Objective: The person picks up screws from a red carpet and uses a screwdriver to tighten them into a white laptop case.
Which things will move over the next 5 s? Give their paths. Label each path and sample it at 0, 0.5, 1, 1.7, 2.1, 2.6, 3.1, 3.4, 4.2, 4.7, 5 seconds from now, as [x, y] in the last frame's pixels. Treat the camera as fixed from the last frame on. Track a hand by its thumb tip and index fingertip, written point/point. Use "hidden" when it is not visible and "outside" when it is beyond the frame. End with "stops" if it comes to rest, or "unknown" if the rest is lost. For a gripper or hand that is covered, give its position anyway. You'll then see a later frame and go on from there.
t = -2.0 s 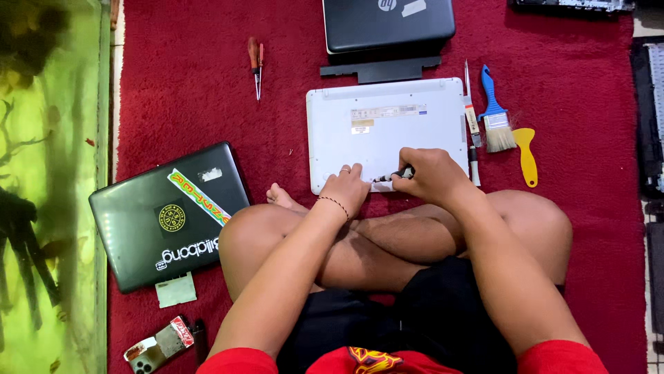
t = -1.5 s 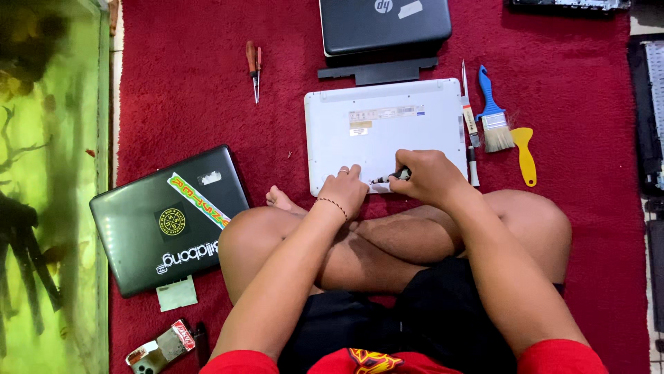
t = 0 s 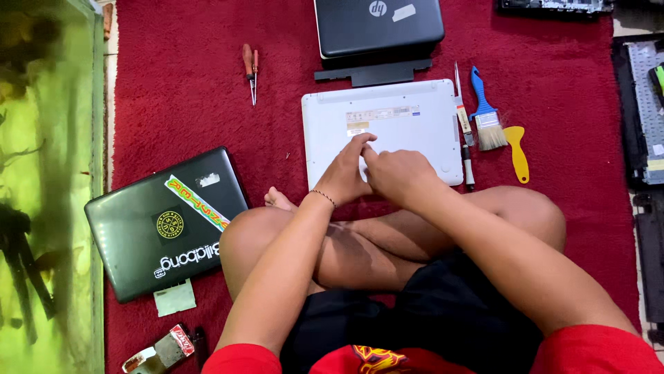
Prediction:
tiny screw: [287, 155] [287, 155] [287, 155] [287, 155] hidden hidden hidden [348, 140] hidden hidden hidden
left hand: [374, 182]/[375, 137] [380, 180]/[381, 128] [376, 183]/[370, 125] [383, 188]/[373, 125] [310, 149]/[314, 130] [283, 157]/[283, 154] [296, 139]/[299, 137] [346, 144]/[346, 136] [355, 167]/[358, 163] stops
right hand: [368, 173]/[379, 165] [382, 174]/[389, 163] [373, 169]/[386, 161] [375, 168]/[386, 164] [369, 178]/[383, 170] [372, 173]/[385, 169] [374, 173]/[387, 169] [371, 175]/[379, 165] [373, 180]/[379, 159] [372, 175]/[386, 168] [381, 169]/[393, 162]

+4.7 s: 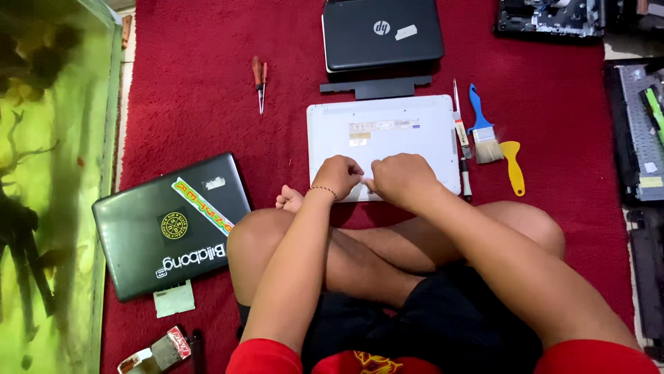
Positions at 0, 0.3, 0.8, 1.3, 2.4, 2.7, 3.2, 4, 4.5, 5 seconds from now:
black and silver screwdriver: [377, 187] [379, 186] [425, 160] [425, 161] [435, 185] stops
left hand: [358, 179]/[361, 176] [359, 176]/[363, 172] [375, 165]/[379, 160] [374, 165]/[378, 159] [386, 203]/[392, 192] [386, 204]/[393, 193] [384, 203]/[394, 195] [384, 203]/[392, 197] [386, 204]/[398, 191] [388, 208]/[400, 190]
right hand: [372, 183]/[386, 177] [381, 177]/[393, 172] [436, 159]/[445, 156] [438, 162]/[445, 156] [436, 185]/[445, 177] stops

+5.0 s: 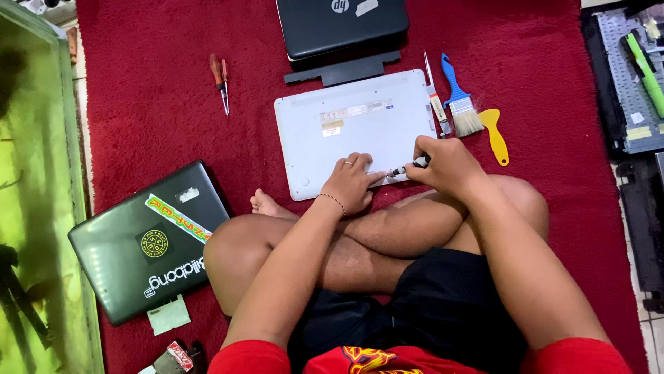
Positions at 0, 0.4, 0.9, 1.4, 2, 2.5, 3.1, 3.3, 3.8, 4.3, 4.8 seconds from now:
black and silver screwdriver: [409, 166] [399, 170] [388, 163] [387, 168] [391, 168] [389, 170] [388, 166] [387, 167] [389, 171] [397, 170] [422, 137]
left hand: [370, 195]/[381, 175] [374, 191]/[379, 168] [388, 164]/[394, 132] [391, 173]/[398, 125] [396, 173]/[401, 142] [400, 179]/[398, 133] [403, 179]/[389, 115] [399, 175]/[390, 120] [379, 172]/[378, 131] [258, 157]/[263, 157] [273, 146]/[276, 143]
right hand: [410, 166]/[419, 157] [398, 169]/[402, 161] [388, 165]/[406, 161] [391, 168]/[403, 160] [390, 167]/[406, 152] [395, 160]/[406, 153] [393, 157]/[408, 154] [394, 163]/[402, 152] [398, 171]/[398, 154] [398, 169]/[407, 161] [433, 135]/[446, 127]

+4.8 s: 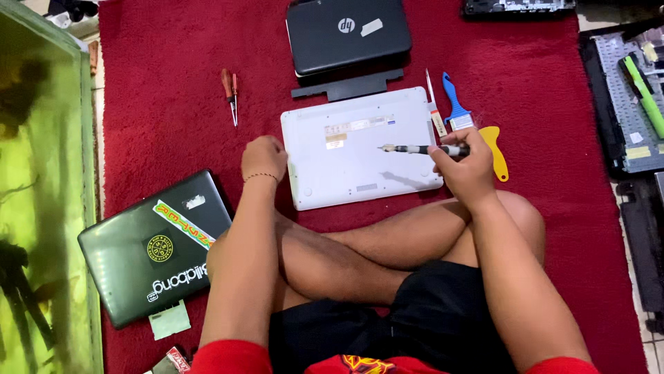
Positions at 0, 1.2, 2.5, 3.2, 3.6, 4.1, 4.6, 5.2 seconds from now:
black and silver screwdriver: [423, 150] [431, 163] [484, 155] [473, 167] [472, 168] [470, 169] [469, 171] [458, 177]
left hand: [279, 154]/[282, 152] [367, 166]/[367, 158] [418, 187]/[429, 182] [445, 188]/[438, 139] [455, 179]/[452, 128] [451, 169]/[452, 127] [472, 186]/[454, 122] [460, 188]/[456, 124]
right hand: [433, 147]/[446, 140] [427, 156]/[442, 150] [462, 170]/[476, 164] [445, 166]/[464, 170] [453, 172]/[466, 159] [452, 160]/[468, 163] [454, 161]/[469, 157] [448, 160]/[467, 164]

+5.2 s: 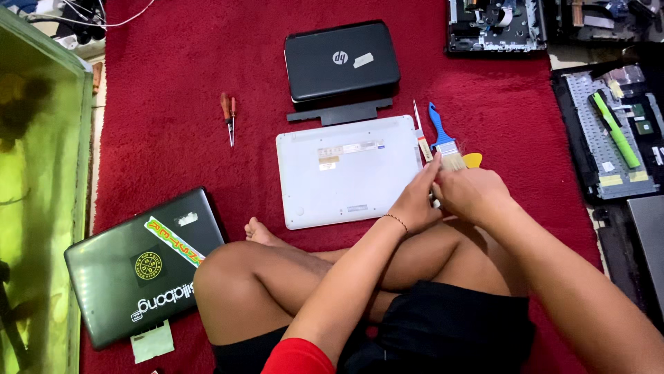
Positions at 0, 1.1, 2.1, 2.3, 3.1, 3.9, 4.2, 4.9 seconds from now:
white ASUS laptop: [351, 171] [351, 171] [351, 171] [351, 171] [353, 173] [350, 136] [387, 123] [346, 164]
black and silver screwdriver: [435, 197] hidden [464, 188] [472, 158] [427, 155] stops
left hand: [444, 210]/[440, 150] [438, 198]/[440, 188] [397, 217]/[397, 176] [372, 213]/[364, 170] [305, 188]/[285, 183] [304, 149]/[320, 149] [311, 148]/[316, 164] [299, 161]/[272, 156]
right hand: [432, 184]/[450, 187] [432, 191]/[450, 183] [459, 184]/[470, 187] [475, 159]/[480, 161] [404, 170]/[419, 160] [354, 187]/[360, 163] [410, 157]/[441, 151] [396, 164]/[415, 178]

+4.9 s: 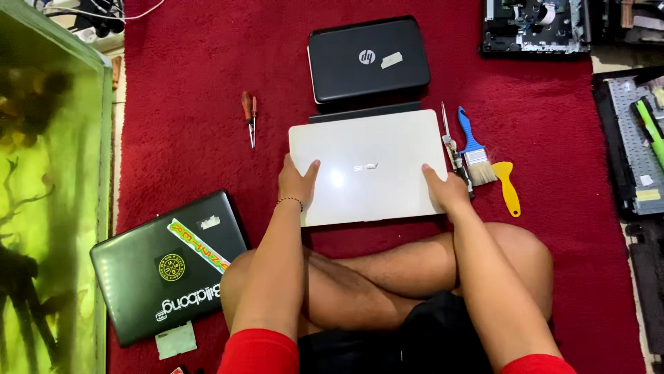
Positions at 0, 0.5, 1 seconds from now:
white ASUS laptop: [369, 167] [368, 174] [366, 50]
left hand: [321, 163]/[293, 156] [318, 175]/[292, 162] [305, 81]/[280, 49]
right hand: [420, 167]/[438, 181] [423, 176]/[443, 186] [428, 66]/[452, 66]

